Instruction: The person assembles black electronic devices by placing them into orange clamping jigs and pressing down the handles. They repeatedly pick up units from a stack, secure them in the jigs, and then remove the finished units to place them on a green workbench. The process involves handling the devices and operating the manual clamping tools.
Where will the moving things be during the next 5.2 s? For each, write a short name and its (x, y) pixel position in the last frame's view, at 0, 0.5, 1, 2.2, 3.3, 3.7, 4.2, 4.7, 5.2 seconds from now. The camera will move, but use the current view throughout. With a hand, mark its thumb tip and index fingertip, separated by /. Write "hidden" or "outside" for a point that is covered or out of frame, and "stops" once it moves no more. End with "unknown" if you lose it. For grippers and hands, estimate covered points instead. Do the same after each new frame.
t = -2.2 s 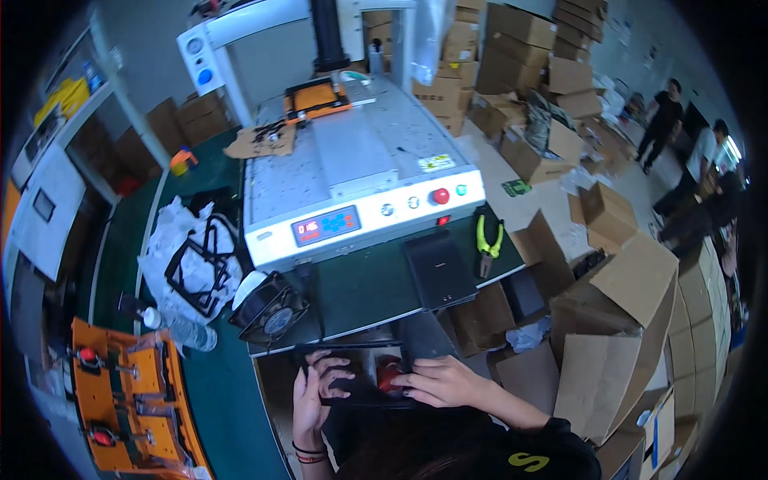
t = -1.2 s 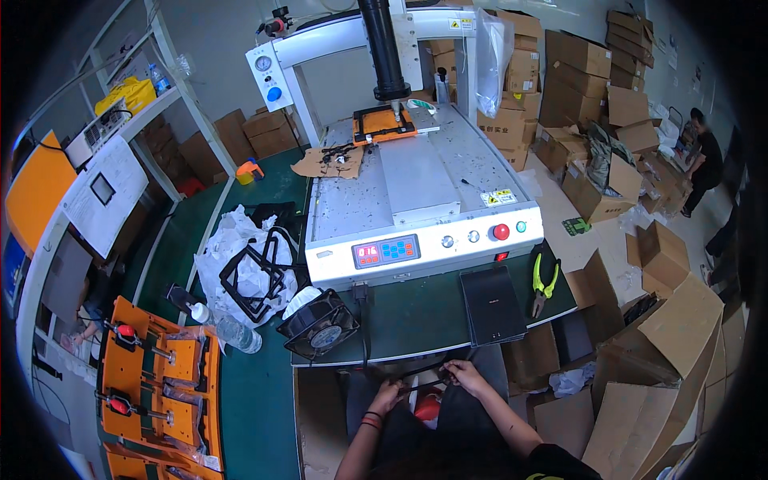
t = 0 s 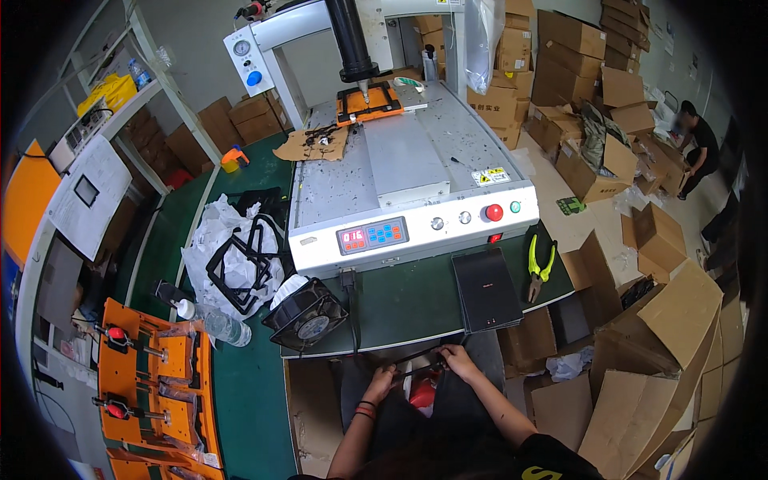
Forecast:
black rectangular plastic frame: (418, 364) (417, 365) (416, 364) (415, 363) (260, 373) (250, 378) stops
right hand: (440, 350)/(432, 352) (441, 349)/(433, 352) (438, 348)/(430, 349) (440, 347)/(437, 348) (293, 388)/(286, 381) outside outside outside outside

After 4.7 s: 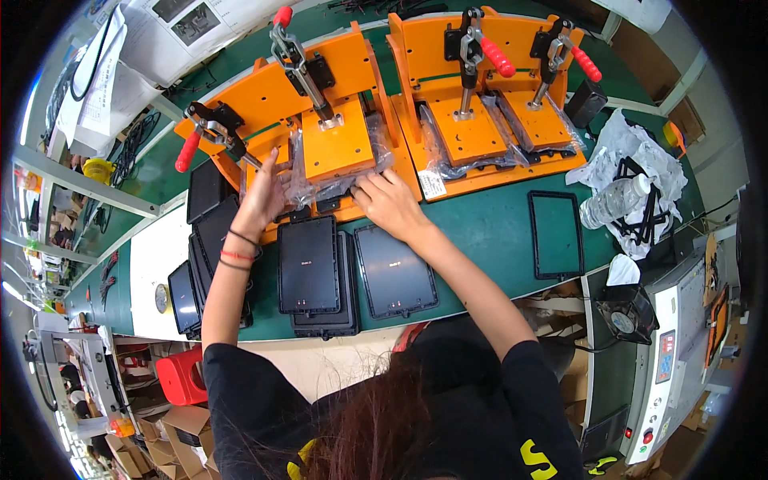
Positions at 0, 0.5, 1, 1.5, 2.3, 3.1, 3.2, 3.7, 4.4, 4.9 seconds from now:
black rectangular plastic frame: (556, 235) (556, 235) (556, 235) (556, 235) (556, 235) (557, 286) (580, 334) (676, 447) (708, 356) (711, 357)
black rectangular plastic frame: (718, 322) (718, 322) (718, 322) (718, 322) (718, 322) (718, 322) (718, 322) (704, 332) (725, 263) (670, 335)
black tablet-shaped device: (340, 190) (392, 234) (419, 313) (410, 268) (411, 268) hidden hidden hidden hidden hidden
left hand: (275, 152)/(298, 164) (261, 157)/(272, 155) (326, 274)/(359, 244) (421, 206)/(411, 200) (403, 220)/(403, 210) (713, 287)/(711, 278) (716, 314)/(709, 302) (720, 307)/(716, 312) (730, 243)/(730, 227) (677, 314)/(680, 299)
right hand: (364, 199)/(363, 193) (417, 280)/(413, 265) (485, 336)/(490, 317) (408, 319)/(417, 315) (390, 326)/(401, 320) (542, 325)/(549, 313) (559, 371)/(568, 358) (634, 473)/(642, 469) (696, 360)/(698, 362) (630, 445)/(643, 454)

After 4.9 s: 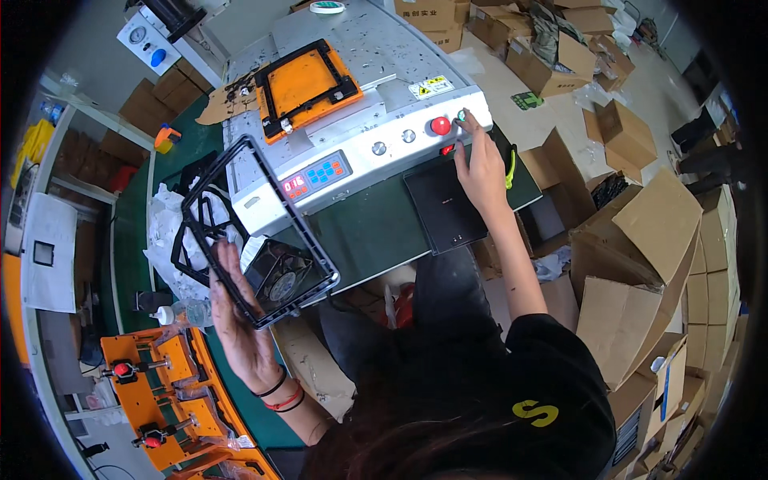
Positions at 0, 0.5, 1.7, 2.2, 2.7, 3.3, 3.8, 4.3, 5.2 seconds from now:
black rectangular plastic frame: (260, 232) (250, 255) (381, 262) (390, 354) (332, 337) (321, 322) (326, 320) (331, 315) (370, 299)
flat black panel with logo: (444, 206) (444, 206) (444, 206) (444, 206) (444, 206) (333, 302) (335, 300) (337, 300) (372, 297)
left hand: (214, 291)/(215, 253) (218, 312)/(212, 277) (325, 297)/(332, 263) (324, 368)/(426, 308) (314, 341)/(355, 287) (304, 349)/(336, 272) (306, 349)/(334, 265) (309, 344)/(336, 265) (336, 320)/(349, 296)
right hand: (460, 145)/(471, 113) (363, 105)/(380, 61) (445, 187)/(387, 145) (414, 276)/(338, 266) (452, 251)/(485, 209) (385, 357)/(373, 306) (380, 355)/(369, 305) (380, 353)/(369, 304) (381, 260)/(366, 262)

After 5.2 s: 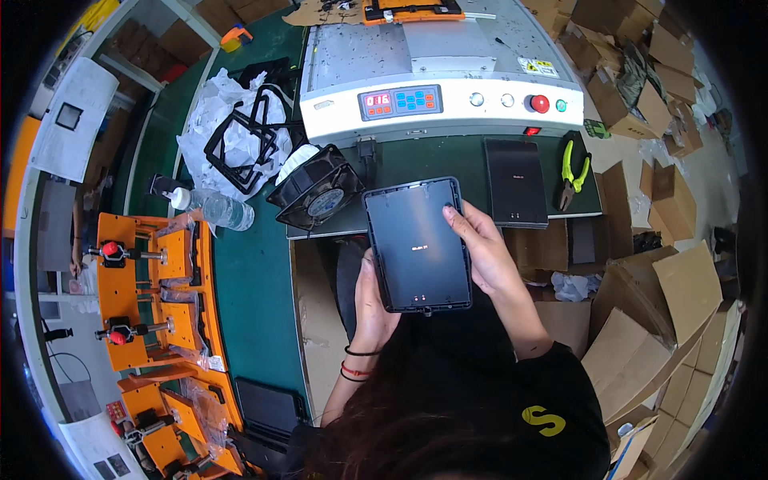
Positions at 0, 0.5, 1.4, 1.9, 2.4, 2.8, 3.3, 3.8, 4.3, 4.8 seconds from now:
black rectangular plastic frame: (419, 246) (394, 213) (269, 301) (255, 315) (223, 449) (224, 442) (220, 412) (222, 423) stops
flat black panel with logo: (419, 246) (394, 235) (322, 288) (304, 298) (232, 447) (236, 435) (237, 394) (231, 413) (222, 418) (221, 422)
left hand: (371, 258)/(391, 239) (367, 246)/(368, 231) (266, 303)/(277, 284) (266, 312)/(265, 298) (242, 474)/(233, 465) (240, 454)/(239, 442) (198, 449)/(217, 433) (188, 432)/(187, 414) (193, 431)/(190, 408) (193, 440)/(195, 414)
right hand: (447, 208)/(427, 206) (417, 190)/(402, 177) (308, 244)/(296, 243) (278, 263)/(280, 264) (298, 453)/(266, 465) (281, 445)/(256, 447) (264, 391)/(252, 389) (262, 408)/(250, 408) (240, 417)/(234, 413) (235, 419)/(232, 415)

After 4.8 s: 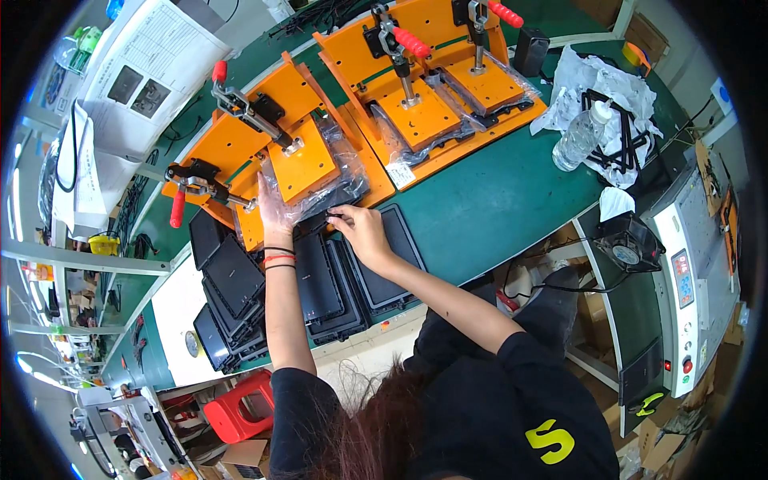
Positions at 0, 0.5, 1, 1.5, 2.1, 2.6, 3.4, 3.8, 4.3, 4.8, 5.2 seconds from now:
red-handled toggle clamp: (220, 72) (220, 72) (220, 72) (215, 76) (245, 144) stops
stack of black devices: (234, 280) (234, 280) (234, 280) (234, 280) (234, 280) (235, 279) (226, 313) (221, 313) (209, 320) stops
left hand: (255, 172)/(289, 161) (257, 172)/(288, 161) (276, 178)/(263, 172) (136, 79)/(167, 51) (191, 150)/(196, 132) (205, 314)/(208, 320) (202, 320)/(214, 312) (199, 318)/(206, 312) (188, 311)/(181, 310) (337, 269)/(280, 262) (356, 282)/(286, 269)
right hand: (332, 218)/(332, 210) (328, 205)/(328, 198) (373, 186)/(389, 174) (381, 213)/(391, 186) (346, 234)/(343, 226) (249, 259)/(265, 247) (239, 308)/(246, 283) (233, 322)/(240, 288) (255, 272)/(252, 248) (190, 212)/(179, 206) (187, 211)/(179, 204)

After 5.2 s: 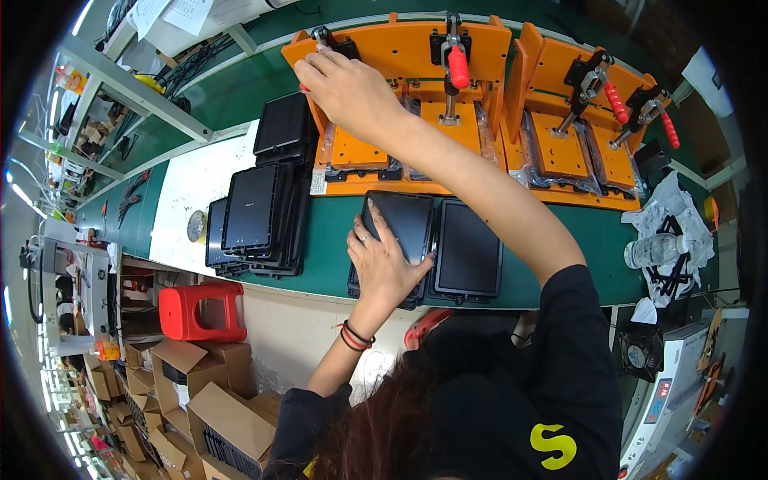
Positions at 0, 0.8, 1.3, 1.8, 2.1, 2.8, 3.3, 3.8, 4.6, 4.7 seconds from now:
black tablet-shaped device: hidden (353, 158) (353, 158) (356, 162) (358, 166) (352, 165) (345, 167) (401, 233) (502, 242) (509, 240)
red-handled toggle clamp: (308, 82) (314, 17) (318, 2) stops
black tablet-shaped device: (397, 234) (383, 251) stops
left hand: (425, 257)/(366, 206) (315, 149)/(321, 151) (307, 148)/(315, 155) (299, 135)/(320, 136) (292, 130)/(329, 132) (314, 95)/(339, 99) (309, 95)/(315, 88) (301, 128)/(290, 133) (490, 186)/(474, 167) (497, 183)/(482, 165)
right hand: (307, 85)/(305, 71) outside (345, 171)/(363, 181) (355, 157)/(347, 165) (357, 163)/(351, 167) (348, 164)/(340, 167) (339, 167)/(334, 171) (410, 270)/(401, 280) (493, 303)/(488, 302) (498, 303)/(494, 298)

